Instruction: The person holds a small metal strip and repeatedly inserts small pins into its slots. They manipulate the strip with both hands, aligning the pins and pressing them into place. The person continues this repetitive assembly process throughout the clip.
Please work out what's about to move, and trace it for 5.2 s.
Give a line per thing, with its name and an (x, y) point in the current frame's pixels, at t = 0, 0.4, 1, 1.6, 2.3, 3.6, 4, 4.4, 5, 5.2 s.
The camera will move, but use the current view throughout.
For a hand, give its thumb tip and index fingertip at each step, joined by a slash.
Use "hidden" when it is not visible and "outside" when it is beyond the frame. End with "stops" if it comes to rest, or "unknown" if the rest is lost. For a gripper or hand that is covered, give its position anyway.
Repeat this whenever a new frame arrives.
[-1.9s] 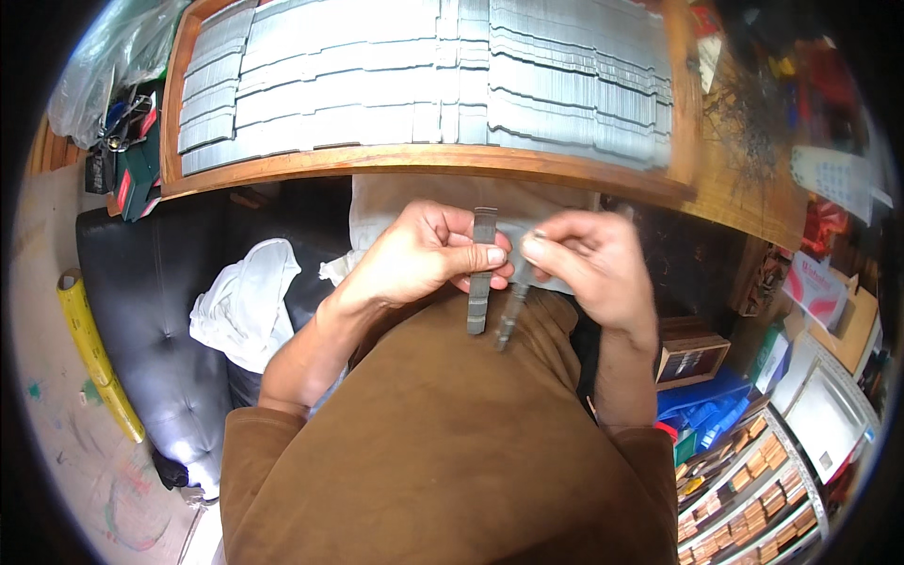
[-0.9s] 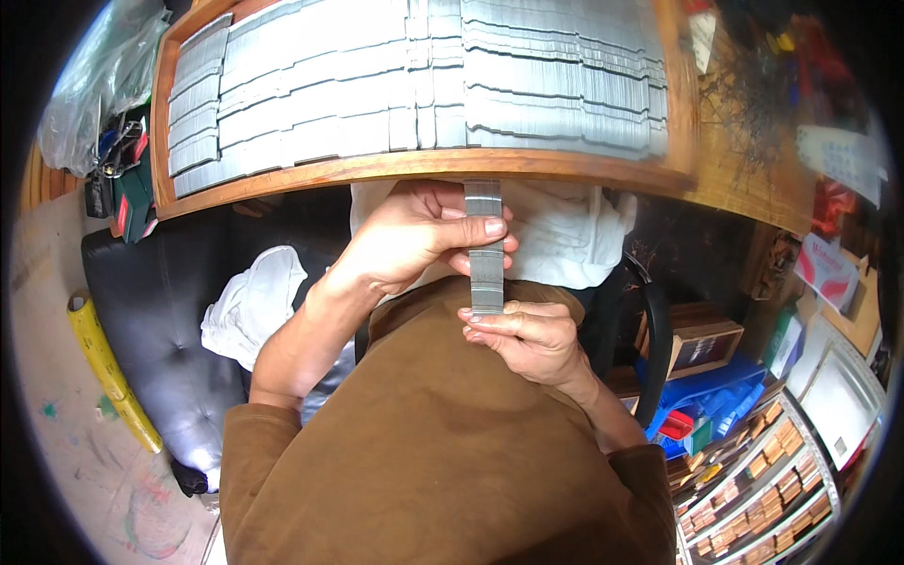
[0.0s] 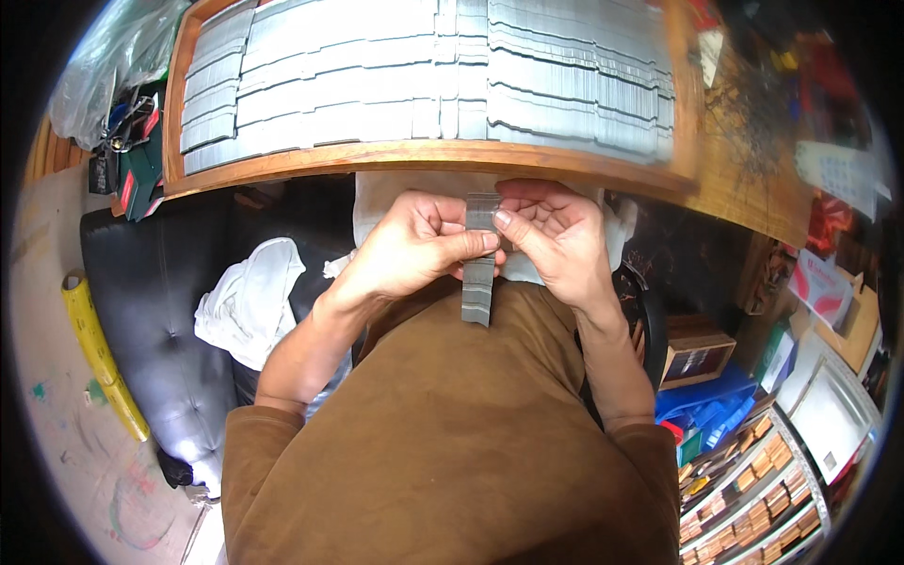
wide grey metal strip: (479, 261) (477, 264) (479, 264) (478, 265) (461, 249) (487, 245) (482, 253) (480, 276) stops
left hand: (497, 238)/(501, 238) (493, 243)/(499, 239) (493, 244)/(502, 238) (494, 249)/(501, 244) (476, 227)/(478, 225) (505, 220)/(505, 218) (500, 229)/(502, 228) (503, 251)/(507, 256) stops
right hand: (502, 217)/(498, 192) (496, 223)/(497, 200) (501, 224)/(500, 200) (500, 222)/(496, 220) (757, 207)/(748, 206) (482, 325)/(477, 315) (515, 295)/(520, 285) (508, 226)/(501, 230) stops

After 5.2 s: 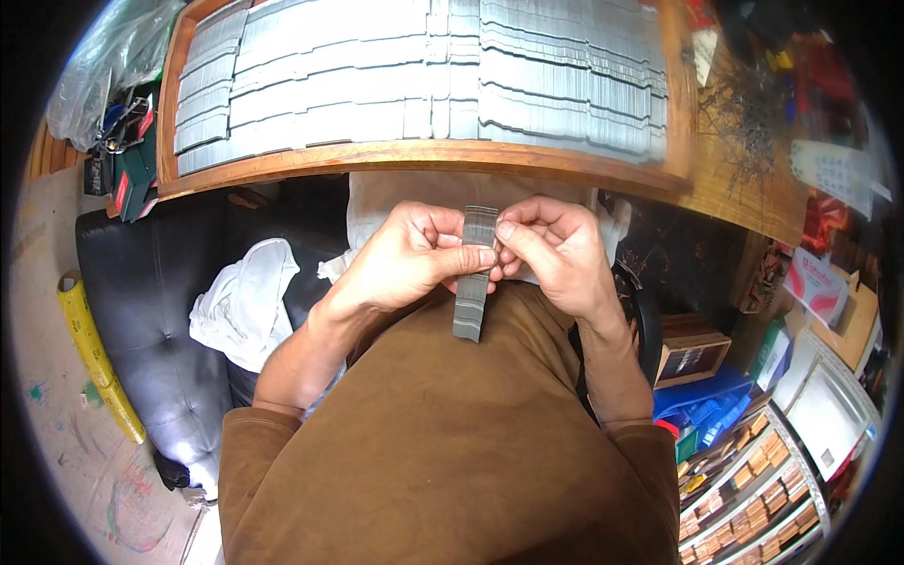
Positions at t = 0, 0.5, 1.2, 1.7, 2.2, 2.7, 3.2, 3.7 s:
wide grey metal strip: (473, 275) (476, 277) (488, 280) (482, 269) (487, 248) (489, 245) (484, 251) (481, 258)
left hand: (496, 251)/(499, 255) (497, 252)/(503, 254) (504, 260)/(511, 255) (500, 244)/(504, 239) (504, 228)/(507, 223) (507, 224)/(508, 222) (505, 225)/(507, 228) (495, 240)/(496, 244)
right hand: (501, 225)/(496, 227) (508, 224)/(502, 232) (552, 249)/(552, 259) (508, 285)/(526, 278) (478, 342)/(475, 319) (475, 329)/(475, 314) (504, 207)/(494, 211) (486, 222)/(479, 214)

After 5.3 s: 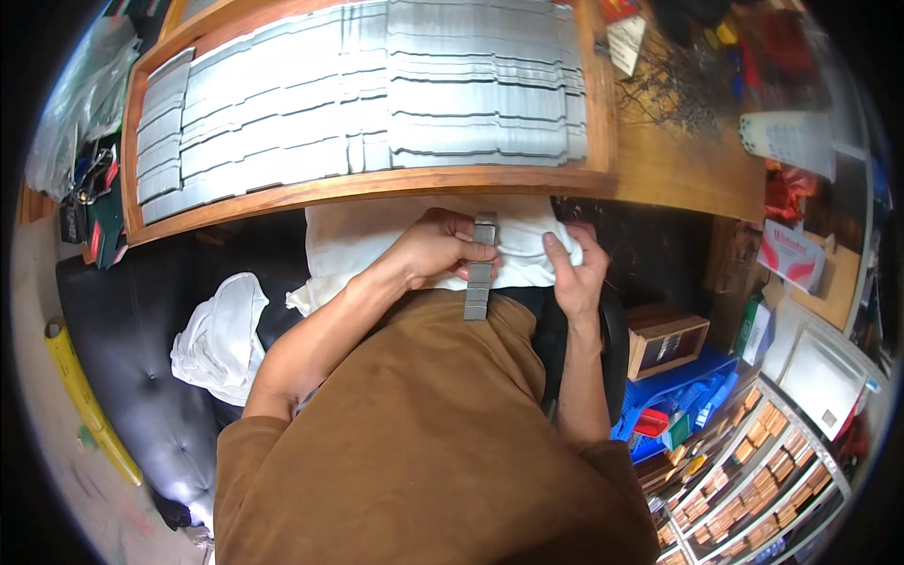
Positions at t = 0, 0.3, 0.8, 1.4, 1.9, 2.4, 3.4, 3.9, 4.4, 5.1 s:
wide grey metal strip: (480, 268) (481, 287) (485, 291) (456, 283) (436, 264) (417, 263) (403, 272) stops
white cloth towel: (511, 240) (416, 231) (411, 229) (396, 231) stops
left hand: (496, 248)/(496, 247) (493, 265)/(495, 261) (501, 274)/(505, 268) (464, 256)/(470, 251) (449, 237)/(452, 240) (419, 267)/(428, 251) (407, 281)/(419, 259) (400, 282)/(406, 261) stops
right hand: (545, 237)/(552, 230) (492, 246)/(495, 215) (497, 235)/(498, 229) (487, 368)/(508, 331) (429, 346)/(428, 335) (411, 268)/(408, 246) (399, 277)/(393, 262) (394, 278)/(390, 257) (399, 277)/(401, 263) (403, 276)/(408, 267)

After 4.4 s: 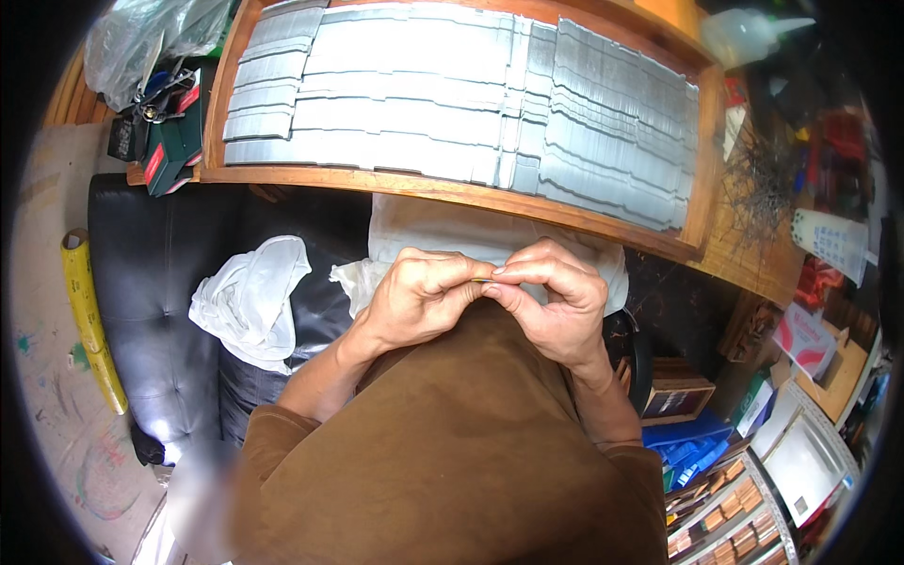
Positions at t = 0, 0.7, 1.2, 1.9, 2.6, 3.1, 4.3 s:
right hand: (489, 288)/(498, 276) (492, 287)/(502, 281) (497, 284)/(509, 280) (707, 301)/(709, 303) (498, 292)/(508, 285) stops

